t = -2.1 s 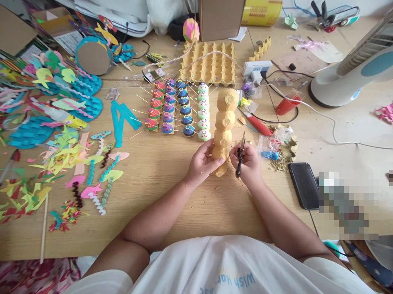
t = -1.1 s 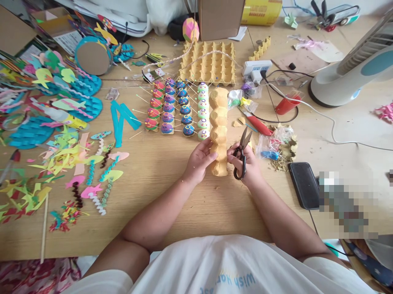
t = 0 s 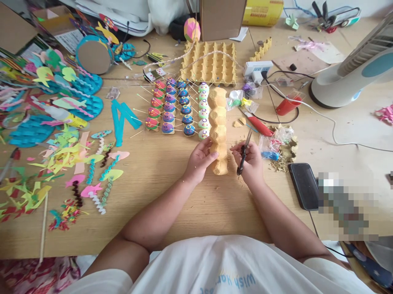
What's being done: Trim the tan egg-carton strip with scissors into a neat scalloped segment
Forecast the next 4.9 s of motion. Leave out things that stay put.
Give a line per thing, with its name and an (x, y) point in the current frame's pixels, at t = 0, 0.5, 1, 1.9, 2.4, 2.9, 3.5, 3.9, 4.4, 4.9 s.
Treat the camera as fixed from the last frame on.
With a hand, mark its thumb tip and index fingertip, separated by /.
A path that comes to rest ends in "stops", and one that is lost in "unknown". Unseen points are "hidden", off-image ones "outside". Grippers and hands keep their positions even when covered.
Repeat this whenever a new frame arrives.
tan egg-carton strip: (219, 131) (232, 128) (235, 129) (234, 130) (240, 126) (233, 132) (229, 134) stops
black-handled scissors: (244, 151) (245, 148) (247, 147) (246, 147) (251, 146) (246, 147) stops
left hand: (218, 151)/(215, 137) (223, 159)/(220, 138) (220, 153)/(219, 153) (218, 152)/(219, 152) (216, 153)/(216, 157) (217, 150)/(221, 153) (221, 154)/(220, 157) stops
right hand: (231, 152)/(238, 147) (232, 152)/(235, 147) (235, 150)/(237, 146) (235, 150)/(237, 146) (239, 148)/(243, 144) (236, 150)/(237, 146) stops

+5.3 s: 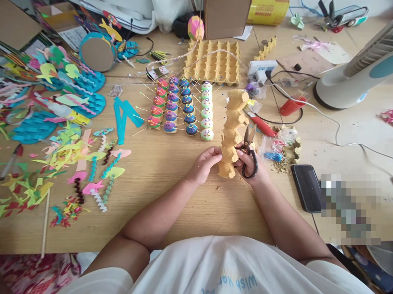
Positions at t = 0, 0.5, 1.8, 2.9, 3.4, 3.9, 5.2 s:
tan egg-carton strip: (232, 133) (238, 132) (250, 130) (254, 130) (238, 132) (216, 143) (207, 149)
black-handled scissors: (248, 148) (252, 146) (259, 147) (263, 148) (251, 147) (239, 155) (232, 158)
left hand: (223, 155)/(221, 157) (224, 152)/(226, 153) (226, 156)/(224, 150) (224, 155)/(222, 161) (223, 152)/(221, 141) (209, 141)/(220, 145) (203, 142)/(205, 147)
right hand: (237, 151)/(238, 147) (242, 149)/(242, 145) (250, 143)/(252, 141) (254, 140)/(255, 142) (241, 148)/(242, 145) (224, 162)/(231, 152) (226, 160)/(227, 153)

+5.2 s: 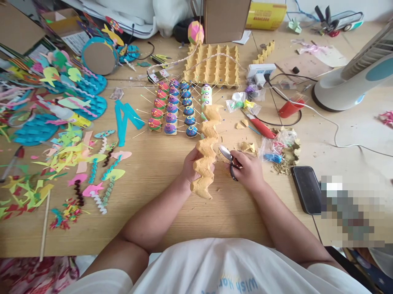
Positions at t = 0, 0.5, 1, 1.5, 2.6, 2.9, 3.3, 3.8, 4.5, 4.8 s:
tan egg-carton strip: (207, 150) (204, 152) (205, 153) (206, 152) (207, 152) (207, 152) (209, 152) (225, 151) (227, 153) (223, 151)
black-handled scissors: (232, 160) (230, 158) (231, 157) (232, 157) (232, 159) (233, 159) (236, 160) (243, 157) (246, 155) (248, 154)
left hand: (202, 143)/(204, 149) (203, 144)/(201, 149) (205, 145)/(202, 151) (206, 148)/(203, 150) (207, 148)/(203, 150) (207, 149)/(201, 153) (204, 144)/(206, 149) (219, 153)/(225, 155) (221, 157)/(225, 158) (217, 152)/(221, 154)
right hand: (226, 162)/(226, 154) (230, 158)/(229, 151) (233, 157)/(229, 150) (233, 157)/(229, 151) (233, 157)/(230, 154) (235, 158)/(231, 156) (224, 163)/(231, 155) (229, 158)/(234, 156) (231, 156)/(237, 158) (231, 157)/(238, 159)

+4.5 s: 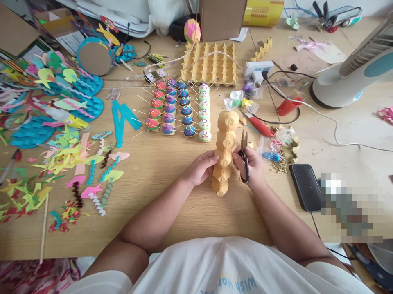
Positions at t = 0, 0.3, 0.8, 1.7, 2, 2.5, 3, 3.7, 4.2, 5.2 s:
tan egg-carton strip: (225, 152) (221, 150) (222, 150) (218, 153) (218, 153) (220, 150) (216, 149) (212, 147) (204, 148) (201, 147)
black-handled scissors: (244, 154) (246, 153) (244, 151) (246, 153) (243, 154) (247, 144) (243, 143) (237, 145) (226, 151) (221, 150)
left hand: (218, 156)/(223, 157) (215, 152)/(219, 153) (215, 152)/(221, 152) (213, 147)/(218, 149) (213, 148)/(219, 149) (212, 146)/(220, 147) (209, 143)/(215, 143) (205, 140)/(213, 142) (200, 136)/(203, 146) (195, 138)/(198, 141)
right hand: (229, 155)/(235, 157) (229, 156)/(236, 158) (230, 151)/(238, 149) (233, 153)/(237, 153) (230, 154)/(235, 152) (240, 138)/(242, 139) (234, 141)/(234, 142) (224, 146)/(229, 141) (218, 152)/(221, 146) (215, 154)/(218, 146)

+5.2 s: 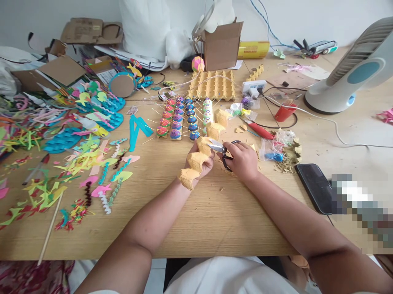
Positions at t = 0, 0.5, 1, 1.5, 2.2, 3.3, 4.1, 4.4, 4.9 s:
tan egg-carton strip: (205, 147) (211, 147) (205, 150) (202, 152) (213, 149) (229, 146) (235, 140) (234, 139) (217, 130)
black-handled scissors: (223, 150) (234, 146) (231, 144) (232, 144) (239, 143) (245, 140) (252, 137) (252, 137) (239, 139)
left hand: (200, 139)/(202, 141) (204, 140)/(210, 143) (199, 140)/(201, 147) (196, 139)/(198, 152) (206, 139)/(212, 147) (219, 147)/(218, 149) (229, 153)/(231, 156) (228, 152)/(227, 155) (211, 138)/(216, 142)
right hand: (218, 153)/(221, 146) (222, 146)/(227, 145) (223, 144)/(229, 141) (222, 146)/(227, 143) (228, 142)/(230, 146) (233, 139)/(237, 142) (240, 133)/(243, 140) (241, 131)/(242, 134) (226, 140)/(234, 134)

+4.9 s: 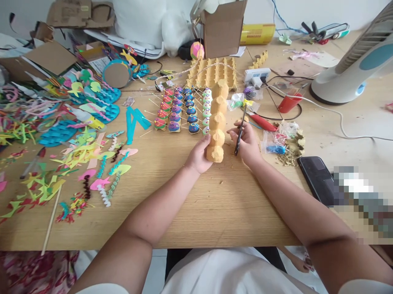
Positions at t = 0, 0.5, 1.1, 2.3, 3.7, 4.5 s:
tan egg-carton strip: (218, 121) (212, 116) (208, 114) stops
black-handled scissors: (241, 131) (229, 138) (226, 140) stops
left hand: (212, 129)/(217, 134) (210, 134)/(210, 135) (206, 132)/(207, 132) stops
right hand: (227, 132)/(235, 125) (220, 143)/(224, 135) (227, 143)/(223, 137) (229, 142)/(224, 137) (223, 141)/(224, 138) (222, 142)/(224, 137)

